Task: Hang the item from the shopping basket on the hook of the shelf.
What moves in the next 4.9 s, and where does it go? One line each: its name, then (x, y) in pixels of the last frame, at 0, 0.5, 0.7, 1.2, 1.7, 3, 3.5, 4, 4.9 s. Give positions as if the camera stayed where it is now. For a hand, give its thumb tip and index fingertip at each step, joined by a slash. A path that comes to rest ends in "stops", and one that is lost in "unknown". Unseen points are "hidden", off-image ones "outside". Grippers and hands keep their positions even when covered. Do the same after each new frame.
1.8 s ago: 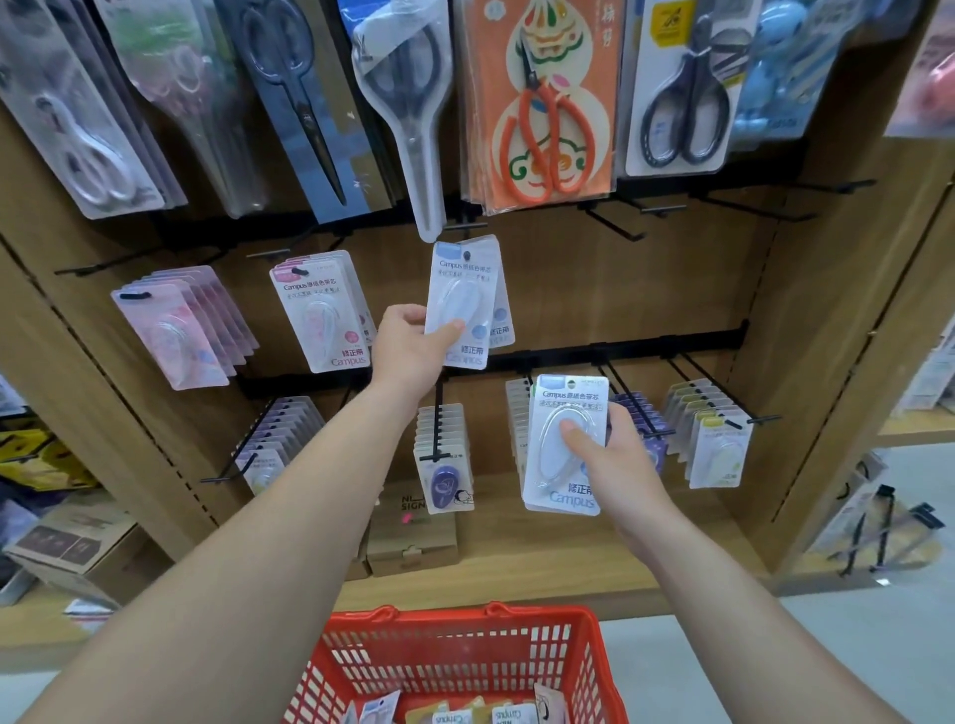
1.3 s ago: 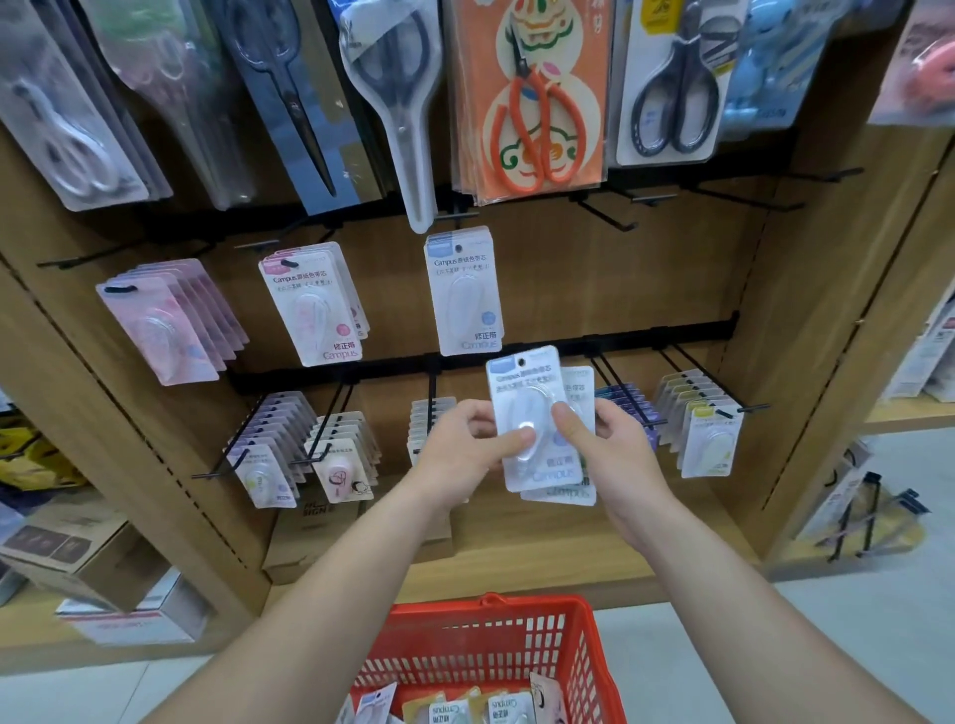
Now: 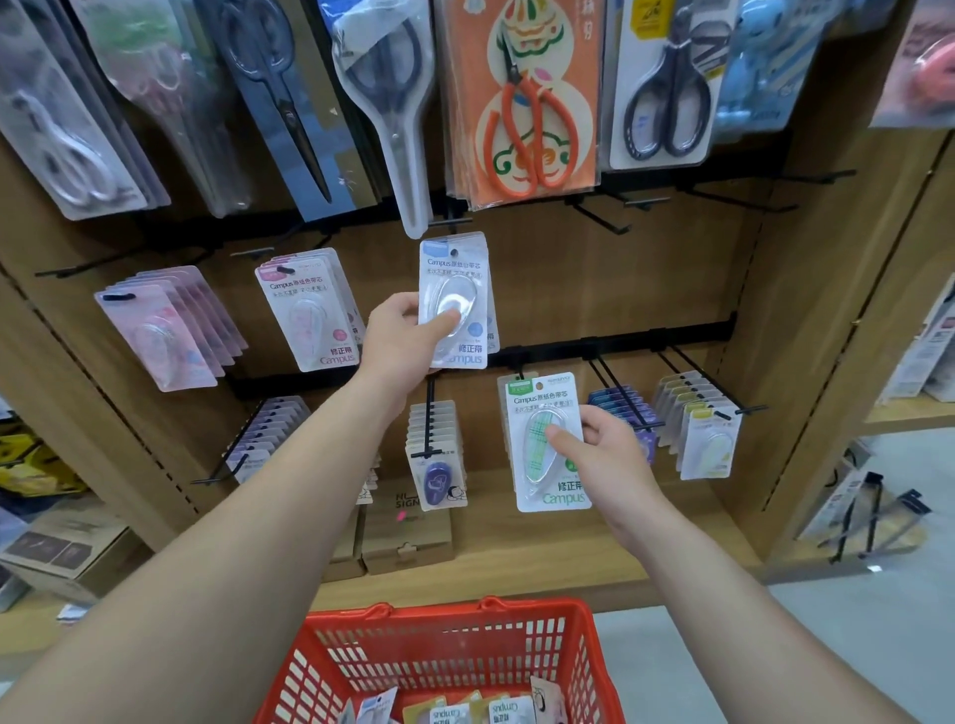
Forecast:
green Campus correction tape pack: (545, 443) (519, 474) (475, 497) (369, 533) (558, 322) (627, 293) (613, 284) (606, 278) hidden
left hand: (454, 304)/(441, 295) (443, 394)/(424, 373) (388, 523)/(384, 502) (319, 564)/(319, 532) (330, 471)/(337, 438) (427, 440)/(434, 417) (422, 442)/(426, 418) (389, 598)/(389, 564) outside/(413, 709)
right hand: (551, 425)/(544, 416) (518, 453)/(521, 451) (470, 477)/(480, 475) (373, 511)/(378, 512) (581, 308)/(579, 299) (650, 279)/(656, 275) (634, 268)/(638, 280) (519, 531)/(534, 526) (502, 715)/(499, 691)

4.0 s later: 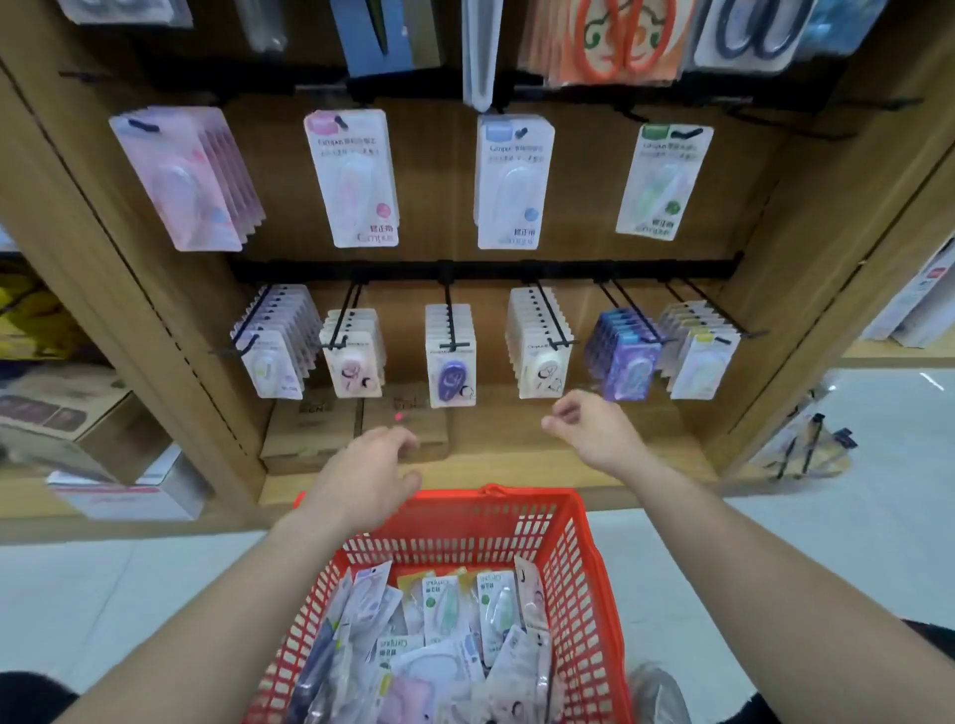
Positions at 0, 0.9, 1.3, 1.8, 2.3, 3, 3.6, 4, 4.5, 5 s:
green Campus correction tape pack: (498, 609) (498, 609) (478, 594) (454, 591) (411, 572) (404, 606) (389, 598) (428, 583) (417, 585) (407, 579)
green Campus correction tape pack: (442, 609) (442, 609) (440, 599) (426, 590) (408, 587) (382, 584) (373, 574) hidden hidden hidden
blue Campus correction tape pack: (433, 661) (433, 661) (433, 661) (433, 661) (433, 661) (433, 661) (456, 618) (445, 613) (434, 609) (426, 601)
pink cartoon correction tape pack: (530, 594) (530, 594) (530, 594) (530, 594) (530, 594) (530, 594) (530, 594) (530, 594) (498, 601) (487, 597)
left hand: (422, 467)/(417, 441) (416, 605)/(407, 579) (452, 604)/(421, 575) (435, 567)/(438, 568) (420, 573)/(392, 551) (400, 623)/(390, 610) (392, 604)/(380, 584) (437, 604)/(425, 589) (436, 611)/(415, 593) (428, 603)/(408, 591)
right hand: (540, 420)/(552, 419) (487, 585)/(484, 568) (472, 578)/(469, 571) (454, 567)/(455, 561) (420, 581)/(430, 564) (453, 590)/(462, 577) (464, 612)/(463, 592) (457, 593)/(464, 579) (507, 601)/(519, 589) (484, 606)/(493, 597)

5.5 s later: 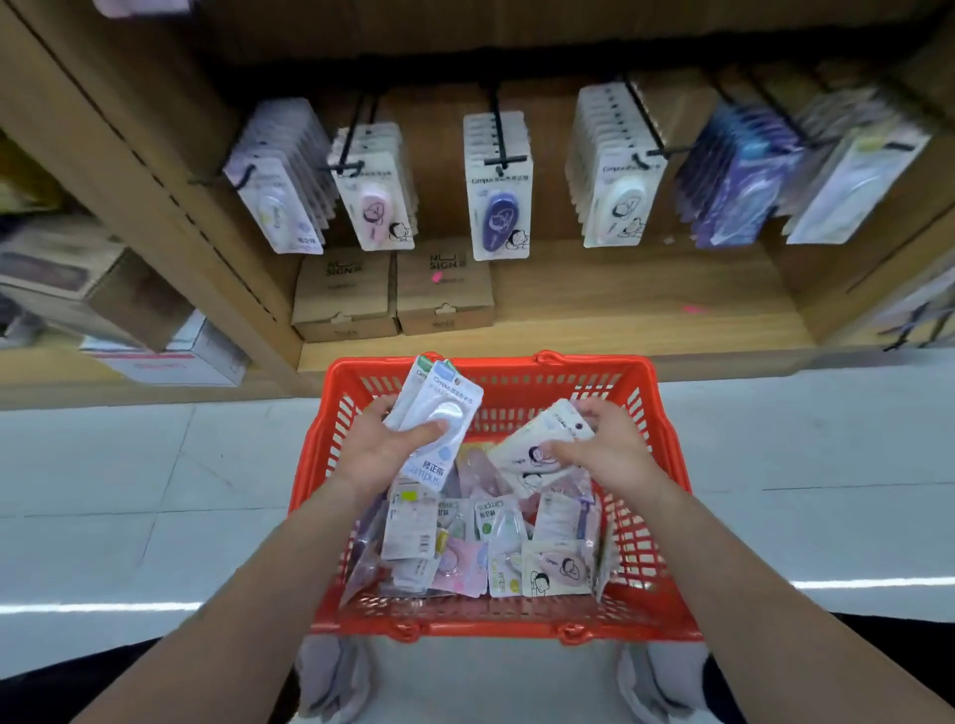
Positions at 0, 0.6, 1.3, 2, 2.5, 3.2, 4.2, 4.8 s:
green Campus correction tape pack: (419, 391) (350, 310) (77, 246) (100, 222) (98, 192) (270, 121) outside outside
blue Campus correction tape pack: (439, 425) (391, 382) (202, 309) (222, 292) (252, 272) (441, 231) outside outside
pink cartoon correction tape pack: (540, 446) (473, 369) (368, 242) (375, 217) (370, 205) stops
left hand: (447, 427)/(422, 408) (441, 368)/(399, 334) (218, 299)/(185, 283) (231, 279)/(200, 269) (256, 260)/(230, 254) (380, 215)/(385, 214) outside outside
right hand: (546, 455)/(559, 424) (474, 293)/(477, 299) (371, 237)/(375, 214) (377, 209)/(390, 223) (366, 253)/(357, 264) (488, 223)/(453, 228) outside outside

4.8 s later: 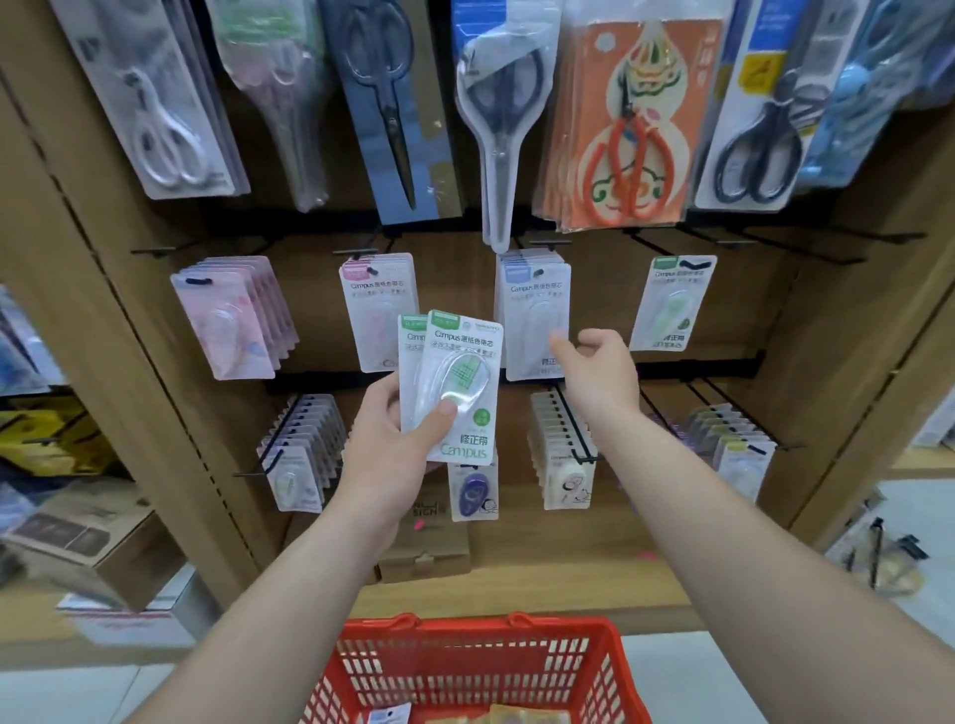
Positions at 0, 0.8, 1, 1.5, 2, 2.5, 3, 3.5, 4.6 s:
green Campus correction tape pack: (458, 388) (776, 326) (776, 319) (794, 321) (794, 321) hidden hidden hidden hidden
green Campus correction tape pack: (412, 370) (576, 374) (582, 363) (608, 352) (673, 311) (681, 307) stops
left hand: (449, 399)/(424, 370) (586, 379)/(574, 359) (595, 369)/(581, 346) (620, 357)/(609, 331) (685, 319)/(676, 288) (658, 359)/(613, 330) (425, 698)/(411, 657) outside outside
right hand: (555, 327)/(573, 329) (721, 317)/(730, 288) (724, 311)/(727, 293) (703, 353)/(720, 336) (700, 409)/(708, 406) (661, 443)/(667, 434) (527, 645)/(539, 609) outside/(532, 719) outside

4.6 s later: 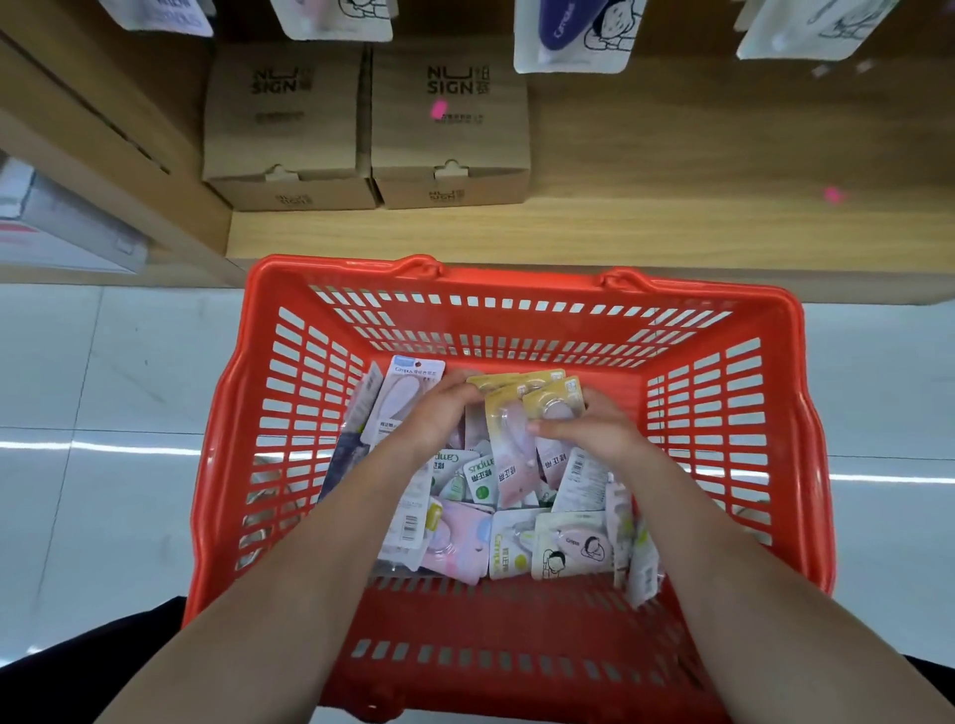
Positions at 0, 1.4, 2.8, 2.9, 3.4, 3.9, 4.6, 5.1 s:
left hand: (492, 390)/(493, 383) (536, 435)/(473, 287) unknown
right hand: (527, 429)/(543, 409) (693, 476)/(639, 375) unknown

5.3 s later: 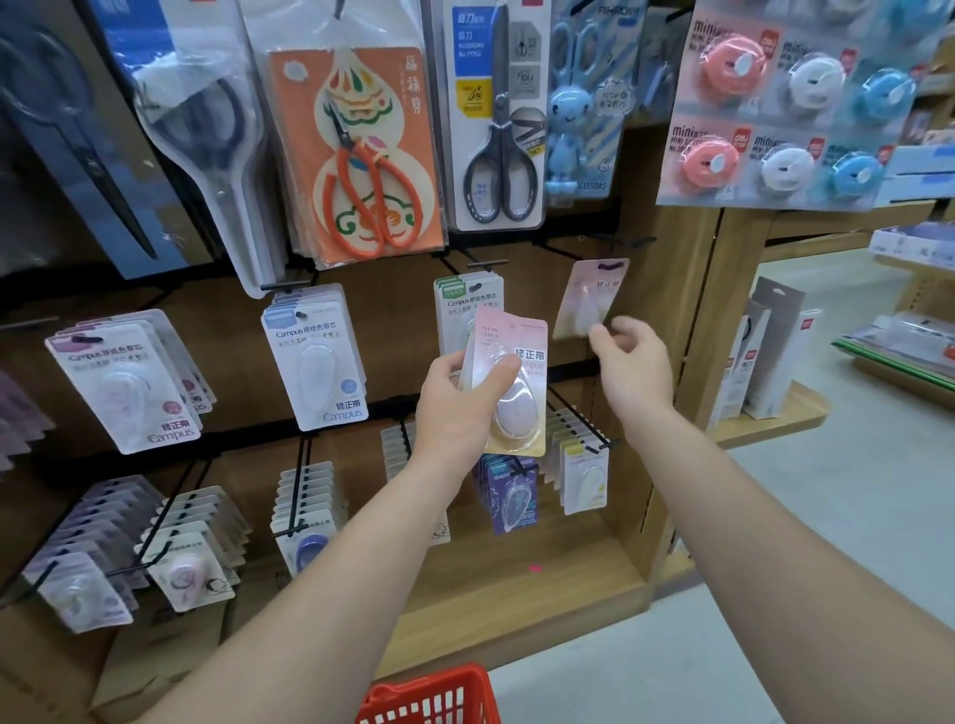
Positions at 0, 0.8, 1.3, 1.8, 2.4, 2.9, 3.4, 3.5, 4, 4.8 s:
pink-yellow correction tape pack: (509, 384) (591, 331) (603, 315) (588, 290) (588, 290) (588, 290) (588, 290) (588, 290) hidden hidden
pink-yellow correction tape pack: hidden hidden hidden (553, 347) (610, 310) (593, 306) (593, 306) (593, 306) hidden hidden
pink-yellow correction tape pack: hidden (519, 369) (522, 368) (604, 369) (653, 382) (617, 314) (609, 303) (609, 303) (609, 303) hidden
left hand: (512, 352)/(481, 349) (523, 360)/(495, 342) (526, 360)/(492, 341) (547, 351)/(541, 348) (596, 303)/(581, 293) (547, 330)/(535, 313) (499, 397)/(492, 366) (456, 428)/(450, 397) outside/(135, 687) outside
right hand: (598, 322)/(603, 318) (598, 341)/(612, 324) (621, 309)/(636, 297) (616, 370)/(617, 353) (669, 381)/(675, 361) (644, 311)/(653, 300) (574, 373)/(594, 356) (529, 418)/(546, 397) (234, 684)/(270, 635) outside

